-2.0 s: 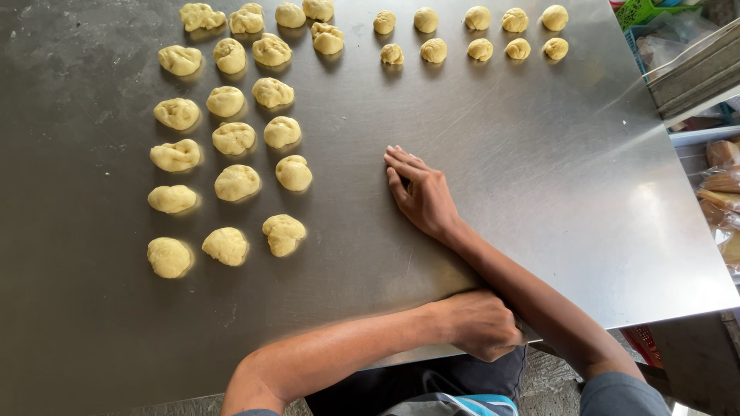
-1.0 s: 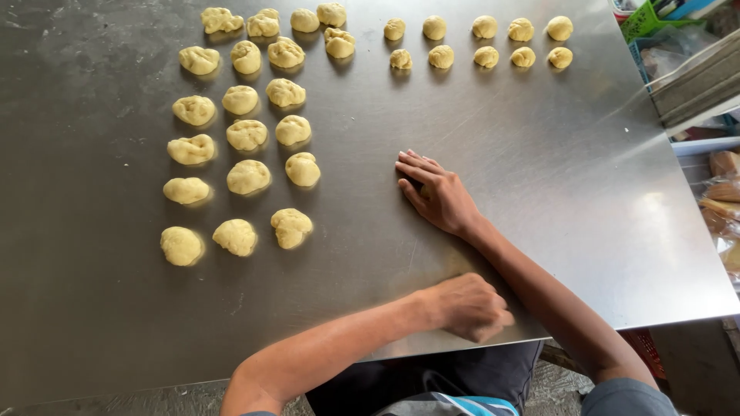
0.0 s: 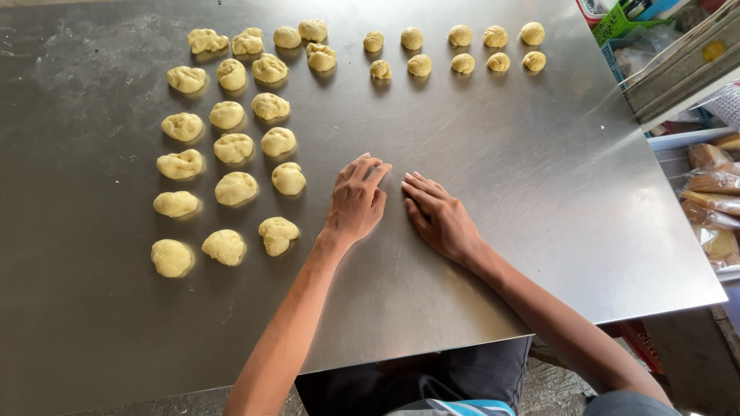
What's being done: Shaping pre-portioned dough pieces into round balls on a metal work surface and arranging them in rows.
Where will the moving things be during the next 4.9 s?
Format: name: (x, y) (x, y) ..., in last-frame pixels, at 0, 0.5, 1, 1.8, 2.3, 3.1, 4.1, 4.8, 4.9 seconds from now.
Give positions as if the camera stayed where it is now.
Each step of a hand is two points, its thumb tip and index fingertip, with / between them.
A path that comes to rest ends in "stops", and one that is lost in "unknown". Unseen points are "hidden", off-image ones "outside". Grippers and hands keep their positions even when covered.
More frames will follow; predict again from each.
right hand: (407, 202)/(400, 184) (417, 163)/(416, 147) (411, 194)/(406, 176) (405, 188)/(402, 167) (432, 158)/(428, 145) (441, 170)/(440, 154) (436, 163)/(434, 148) (414, 192)/(411, 171) (428, 185)/(425, 165)

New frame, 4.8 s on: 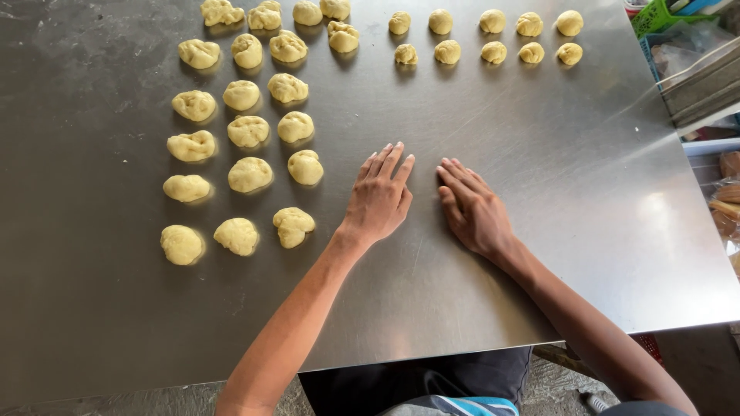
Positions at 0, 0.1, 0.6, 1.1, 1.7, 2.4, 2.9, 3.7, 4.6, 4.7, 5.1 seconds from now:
right hand: (439, 191)/(436, 168) (454, 184)/(452, 162) (411, 158)/(408, 138) (458, 178)/(454, 161) (422, 183)/(416, 161) (423, 150)/(418, 136) (451, 178)/(447, 162) (440, 196)/(437, 176) (432, 189)/(427, 171) (445, 189)/(442, 173) (442, 134)/(435, 126)

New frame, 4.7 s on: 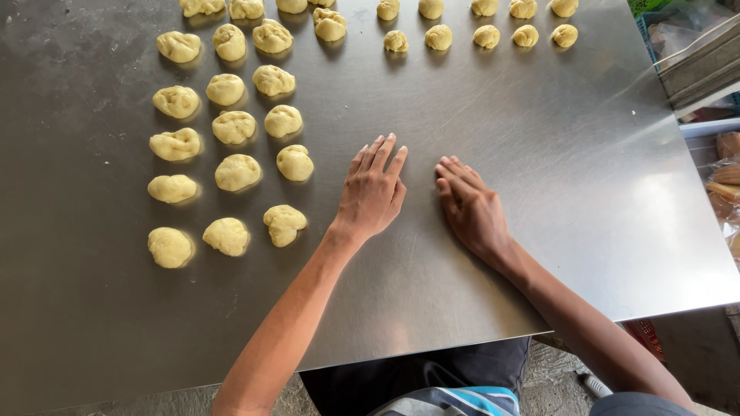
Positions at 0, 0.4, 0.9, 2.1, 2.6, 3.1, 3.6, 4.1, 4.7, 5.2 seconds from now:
right hand: (438, 182)/(435, 165) (434, 125)/(426, 117) (434, 182)/(430, 165) (449, 137)/(446, 123) (419, 172)/(416, 152) (445, 130)/(442, 116) (434, 183)/(428, 163) (430, 130)/(424, 117) (458, 164)/(454, 149) (414, 146)/(406, 133)

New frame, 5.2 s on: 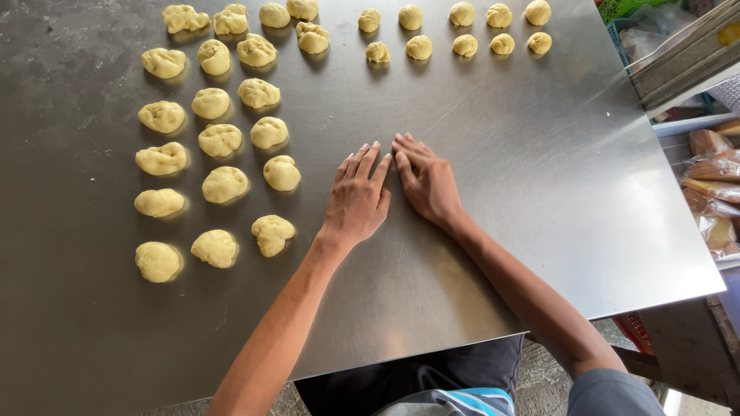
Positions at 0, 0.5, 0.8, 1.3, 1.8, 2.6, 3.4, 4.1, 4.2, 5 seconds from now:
small yellow dough ball: (442, 185) (443, 181) (416, 177) (444, 194) hidden hidden hidden (436, 187) (427, 178) (441, 188)
right hand: (398, 153)/(390, 141) (452, 150)/(447, 137) (408, 135)/(400, 124) (443, 186)/(440, 169) (397, 166)/(390, 150) (405, 145)/(395, 138) (408, 142)/(398, 133) (435, 162)/(430, 150) (426, 144)/(420, 134) (442, 159)/(436, 153)

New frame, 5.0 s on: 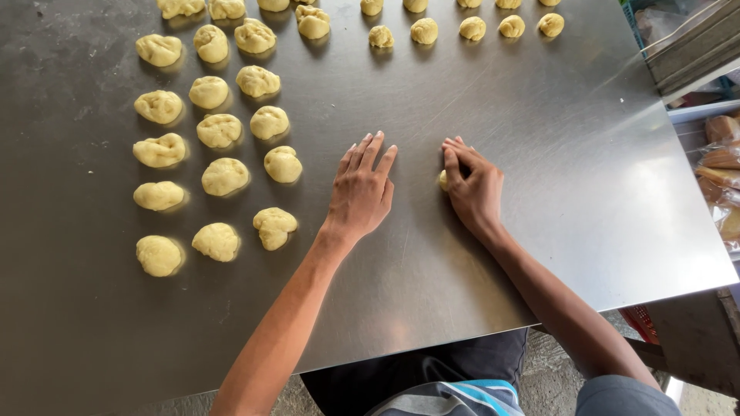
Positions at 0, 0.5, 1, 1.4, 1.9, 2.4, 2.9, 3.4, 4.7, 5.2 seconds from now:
small yellow dough ball: (446, 180) (444, 175) (441, 170) (440, 172) (438, 175) (435, 174) (431, 173) hidden (439, 171) hidden
right hand: (448, 150)/(442, 144) (399, 169)/(388, 157) (444, 132)/(435, 128) (400, 163)/(391, 149) (439, 137)/(432, 131) (405, 173)/(398, 157) (430, 135)/(424, 131) (404, 190)/(398, 177) (442, 135)/(435, 128) (406, 174)/(400, 161)

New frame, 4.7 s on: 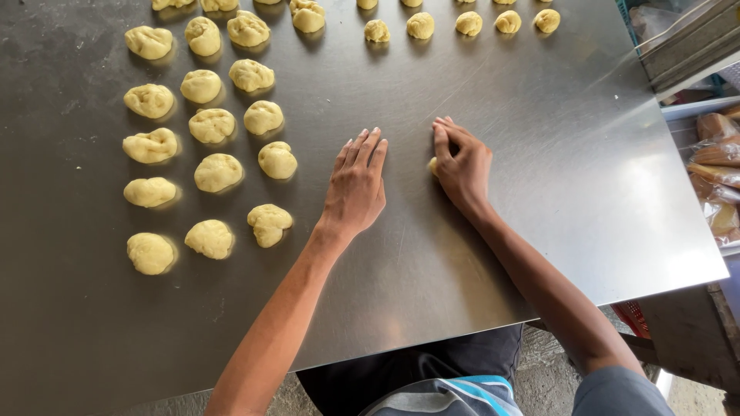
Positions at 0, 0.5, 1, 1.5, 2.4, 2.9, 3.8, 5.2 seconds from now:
small yellow dough ball: (436, 166) hidden hidden hidden hidden hidden (422, 160) hidden
right hand: (439, 130)/(432, 122) (403, 169)/(396, 156) (422, 119)/(416, 113) (416, 178)/(410, 164) (415, 180)/(407, 168) (401, 128)/(392, 123) (404, 139)/(395, 134) (421, 133)/(414, 127)

